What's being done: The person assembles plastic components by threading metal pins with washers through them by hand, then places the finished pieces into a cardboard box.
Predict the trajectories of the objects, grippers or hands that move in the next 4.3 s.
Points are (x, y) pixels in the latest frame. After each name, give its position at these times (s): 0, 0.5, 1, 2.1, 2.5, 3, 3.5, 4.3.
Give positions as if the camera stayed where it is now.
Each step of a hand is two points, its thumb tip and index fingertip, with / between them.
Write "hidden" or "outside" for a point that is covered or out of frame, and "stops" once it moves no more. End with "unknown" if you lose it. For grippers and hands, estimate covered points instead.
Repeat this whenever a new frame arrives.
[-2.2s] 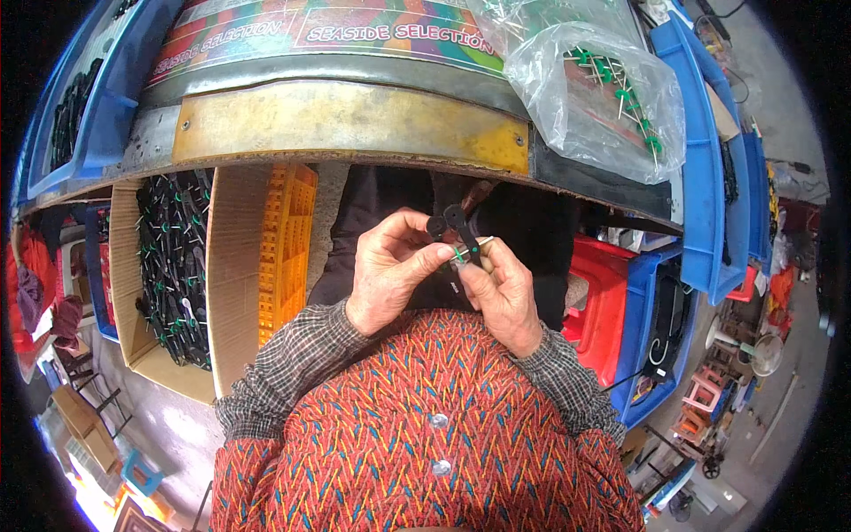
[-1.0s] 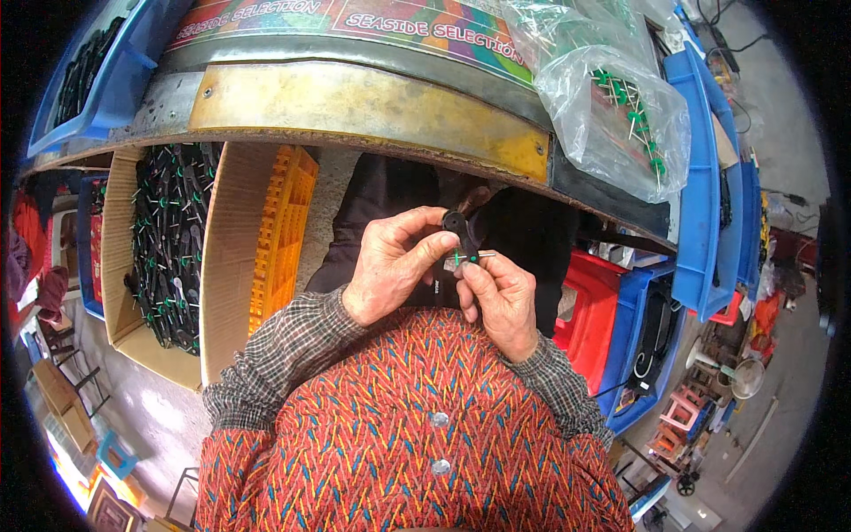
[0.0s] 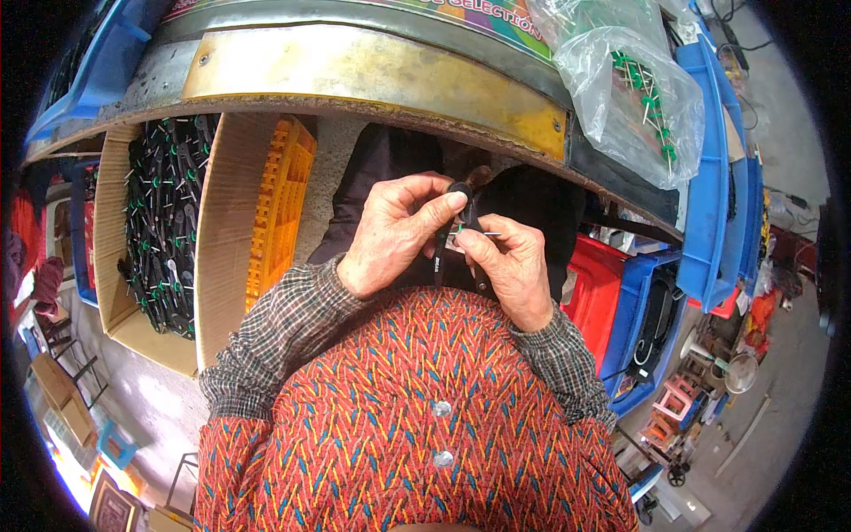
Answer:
right hand: (460, 239)/(455, 235) (450, 250)/(451, 235) (447, 243)/(454, 241) stops

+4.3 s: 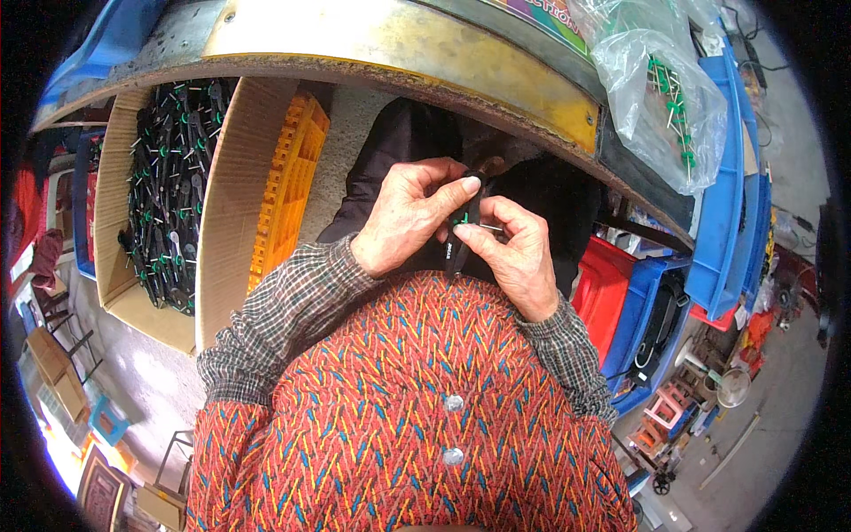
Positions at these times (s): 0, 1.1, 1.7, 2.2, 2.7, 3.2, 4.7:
black plastic assembly with pin and green washer: (464, 215) (165, 192) hidden hidden hidden hidden hidden
left hand: (475, 188)/(478, 188) (169, 202)/(163, 192) (107, 165)/(103, 149) unknown
right hand: (460, 230)/(464, 222) (462, 232)/(459, 228) (456, 233)/(454, 227) (454, 228)/(453, 224) (452, 226)/(453, 221) (560, 207)/(563, 193) (674, 173)/(682, 172)

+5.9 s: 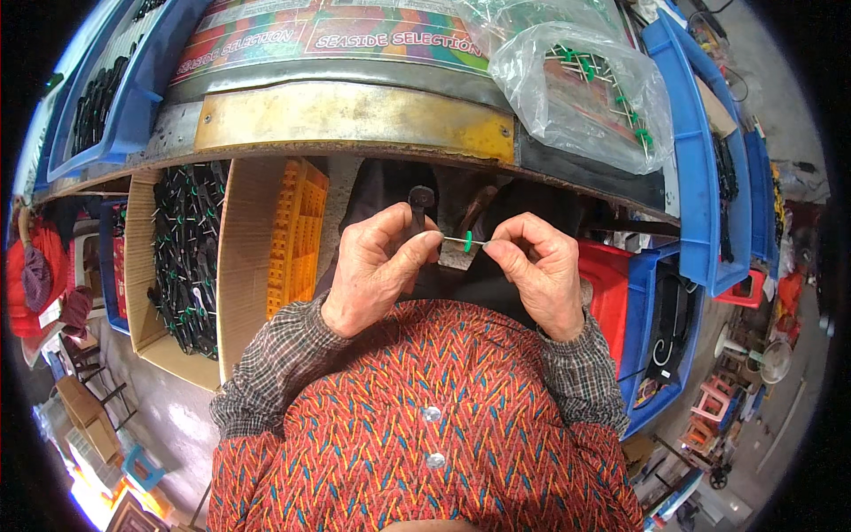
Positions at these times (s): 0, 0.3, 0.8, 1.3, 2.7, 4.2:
black plastic arm with round end: (419, 219) (423, 223) (417, 227) (395, 241) (363, 265) (358, 269)
metal pin with green washer: (468, 241) (467, 244) (469, 256) (449, 267) (405, 282) (402, 285)
left hand: (433, 235)/(430, 242) (438, 239)/(428, 250) (428, 249)/(430, 241) (397, 259)/(397, 252) (363, 277)/(375, 259) (352, 277)/(363, 259)
right hand: (490, 244)/(496, 250) (486, 250)/(493, 247) (463, 273)/(471, 253) (442, 280)/(455, 263) (401, 295)/(410, 276) (401, 299)/(411, 281)

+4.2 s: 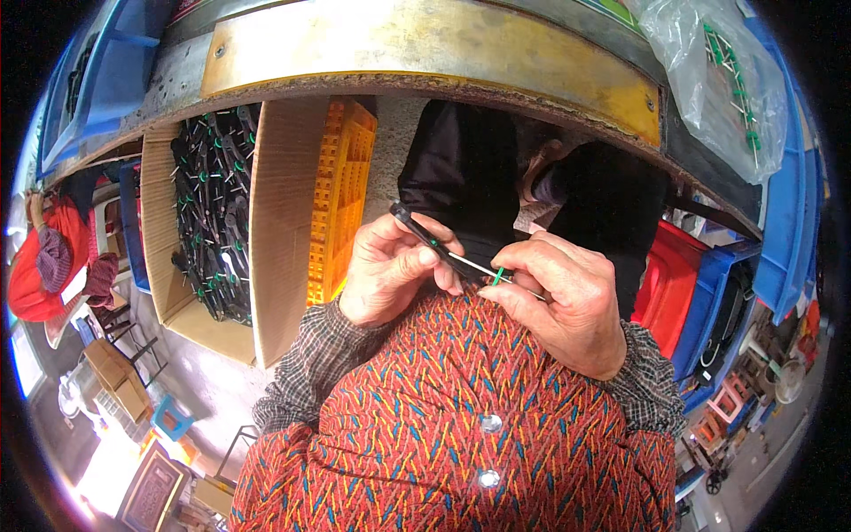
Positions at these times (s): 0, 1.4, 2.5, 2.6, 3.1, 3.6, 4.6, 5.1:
black plastic arm with round end: (437, 246) (441, 248) (453, 249) (452, 248) (458, 239) (478, 234) (546, 252) (545, 239)
metal pin with green washer: (499, 277) (486, 271) (499, 270) (498, 269) (504, 264) (517, 260) (554, 251) (555, 241)
left hand: (430, 257)/(444, 234) (442, 263)/(451, 248) (462, 270)/(463, 261) (462, 269)/(465, 261) (467, 262)/(470, 253) (480, 265)/(480, 253) (538, 262)/(532, 243) (539, 250)/(532, 230)
right hand: (496, 293)/(511, 272) (484, 284)/(502, 271) (490, 293)/(509, 265) (491, 288)/(510, 267) (498, 284)/(512, 247) (506, 274)/(521, 249) (551, 261)/(555, 248) (555, 252)/(554, 239)

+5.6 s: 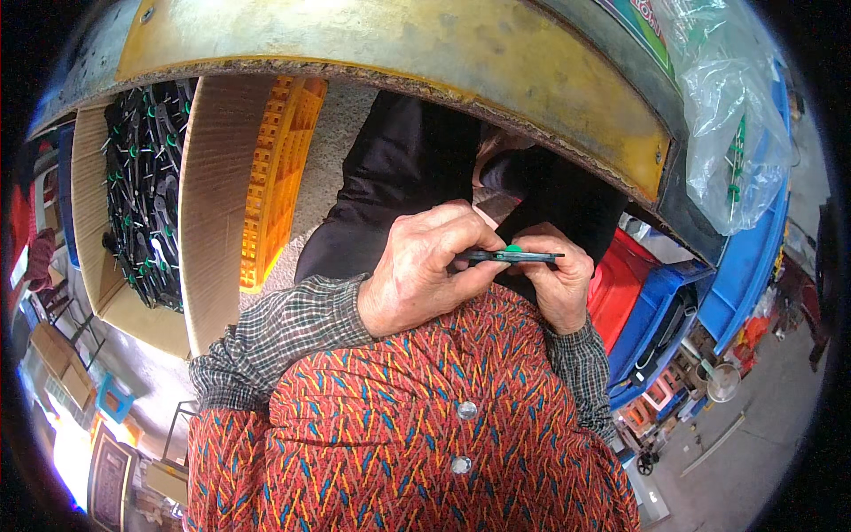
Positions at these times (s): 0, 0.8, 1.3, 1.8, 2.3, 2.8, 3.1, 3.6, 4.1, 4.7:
black plastic arm with round end: (508, 257) (505, 256) (500, 254) (510, 262) (531, 254) (526, 256) (532, 257) (517, 261) (517, 281) (525, 269)
metal pin with green washer: (513, 250) (514, 249) (514, 262) (521, 270) (541, 270) (533, 271) (540, 273) (534, 280) (545, 299) (556, 290)
black plastic arm with round end: hidden hidden hidden hidden hidden (730, 268) (727, 279) (763, 282) (705, 300) (650, 293)
left hand: (499, 262)/(494, 247) (496, 263)/(490, 247) (496, 277)/(506, 230) (513, 283)/(522, 262) (534, 284)/(542, 261) (529, 283)/(530, 261) (537, 284)/(537, 263) (530, 290)/(532, 270) (537, 312)/(547, 287) (549, 306)/(557, 278)
right hand: (514, 261)/(514, 249) (521, 256)/(516, 248) (520, 264)/(520, 253) (531, 279)/(530, 270) (753, 306)/(756, 300) (729, 273)/(733, 274) (725, 279)/(726, 282) (758, 291)/(762, 288) (695, 308)/(702, 293) (628, 311)/(626, 285)

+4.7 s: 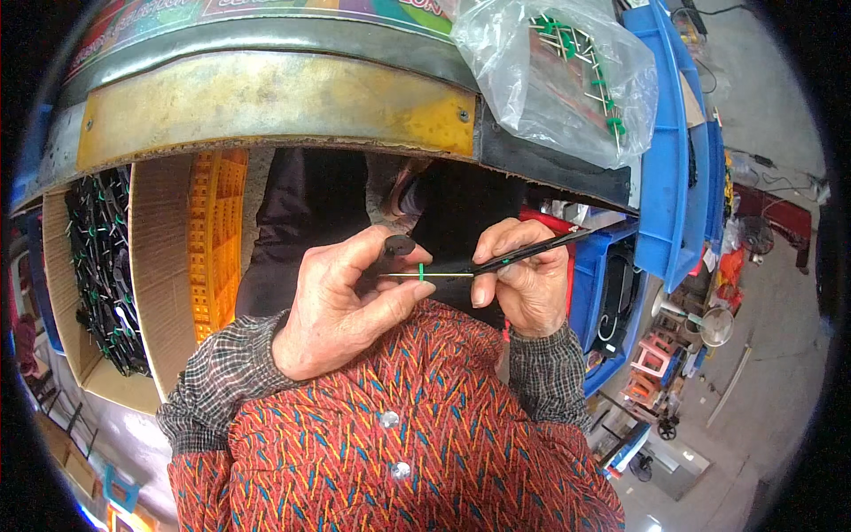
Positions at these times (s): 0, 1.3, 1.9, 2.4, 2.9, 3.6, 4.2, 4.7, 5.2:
black plastic arm with round end: (384, 261) (391, 253) (399, 261) (397, 257) hidden hidden (419, 267) (390, 261) (376, 243)
metal pin with green washer: (422, 273) (424, 261) (425, 263) (421, 261) (428, 264) (416, 273) (422, 274) (416, 255) (401, 249)
black plastic arm with round end: (529, 250) (497, 252) (488, 254) (479, 258) (460, 238) (426, 257) (434, 268) (445, 250) (434, 239)
left hand: (420, 290)/(419, 262) (424, 275)/(420, 247) (427, 279)/(422, 246) (423, 279)/(417, 246) (401, 290)/(415, 265) (384, 298)/(409, 275) (395, 288)/(414, 279) (402, 270)/(406, 252) (398, 263)/(395, 243)
right hand: (508, 274)/(501, 251) (474, 271)/(473, 248) (469, 266)/(470, 250) (460, 263)/(463, 248) (451, 266)/(451, 258) (436, 267)/(433, 270) (440, 269)/(428, 245) (464, 244)/(445, 259) (437, 248)/(428, 251)

